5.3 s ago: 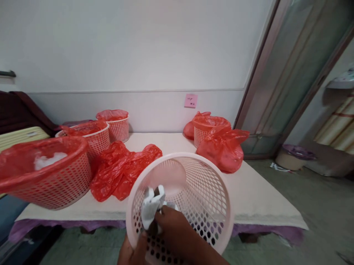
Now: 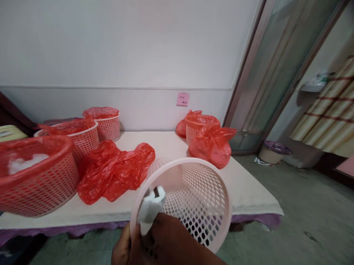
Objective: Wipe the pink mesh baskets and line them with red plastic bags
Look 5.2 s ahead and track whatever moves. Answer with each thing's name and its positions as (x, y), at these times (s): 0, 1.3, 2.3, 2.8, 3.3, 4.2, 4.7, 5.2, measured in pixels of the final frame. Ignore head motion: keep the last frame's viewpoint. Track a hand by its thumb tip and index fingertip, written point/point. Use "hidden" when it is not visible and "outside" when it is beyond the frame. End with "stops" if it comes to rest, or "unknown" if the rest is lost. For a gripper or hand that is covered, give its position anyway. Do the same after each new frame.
pink mesh basket: (180, 208) (181, 202) (181, 197) hidden hidden (188, 213) (180, 215) (184, 210)
white, grey and brown cloth: (151, 211) (155, 227) (180, 189) (161, 206) (163, 209) (175, 221) (187, 195) (189, 215)
left hand: (137, 223)/(141, 217) (139, 207)/(139, 218) unknown
right hand: (150, 241)/(144, 236) (162, 246)/(160, 241) (161, 200)/(167, 180) (170, 220)/(166, 216) (165, 218)/(158, 215) (192, 243)/(182, 235) (201, 194)/(195, 189) (198, 229)/(192, 229)

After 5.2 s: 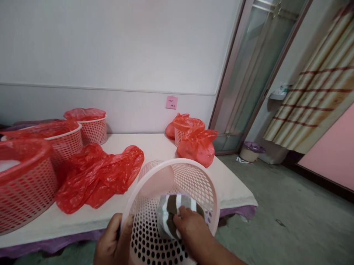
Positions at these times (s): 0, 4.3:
pink mesh basket: (169, 208) (176, 212)
white, grey and brown cloth: (176, 213) (178, 182)
left hand: (131, 216)/(126, 237) (133, 223)/(137, 205)
right hand: (183, 227)/(178, 227) (166, 186)/(168, 186)

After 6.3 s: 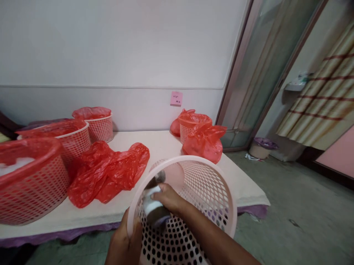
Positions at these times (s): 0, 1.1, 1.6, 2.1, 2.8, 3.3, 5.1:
pink mesh basket: (180, 210) (157, 166) (154, 164) (152, 173) (148, 191) (147, 192) (154, 191)
white, grey and brown cloth: (155, 202) (165, 181) (165, 169) (185, 156) (152, 172) (180, 170) (194, 180)
left hand: (138, 215)/(139, 198) (140, 182)/(142, 185) (146, 187)/(142, 183) (150, 179)/(146, 188) (134, 196)/(138, 191) (134, 207)/(134, 201) (150, 247)/(157, 227)
right hand: (152, 197)/(148, 194) (164, 204)/(161, 198) (161, 182)/(163, 182) (184, 170)/(180, 165) (157, 196)/(149, 185) (188, 189)/(181, 181) (179, 195)/(187, 180)

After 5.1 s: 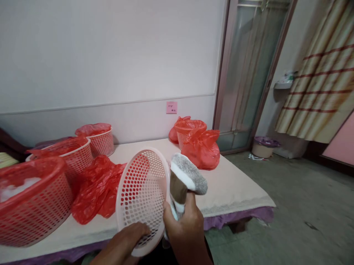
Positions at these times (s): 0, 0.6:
pink mesh basket: (148, 199) (156, 193)
white, grey and brown cloth: (184, 184) (166, 195)
left hand: (147, 254)/(153, 234) (142, 197)/(147, 192)
right hand: (170, 200)/(178, 185) (165, 218)/(163, 201)

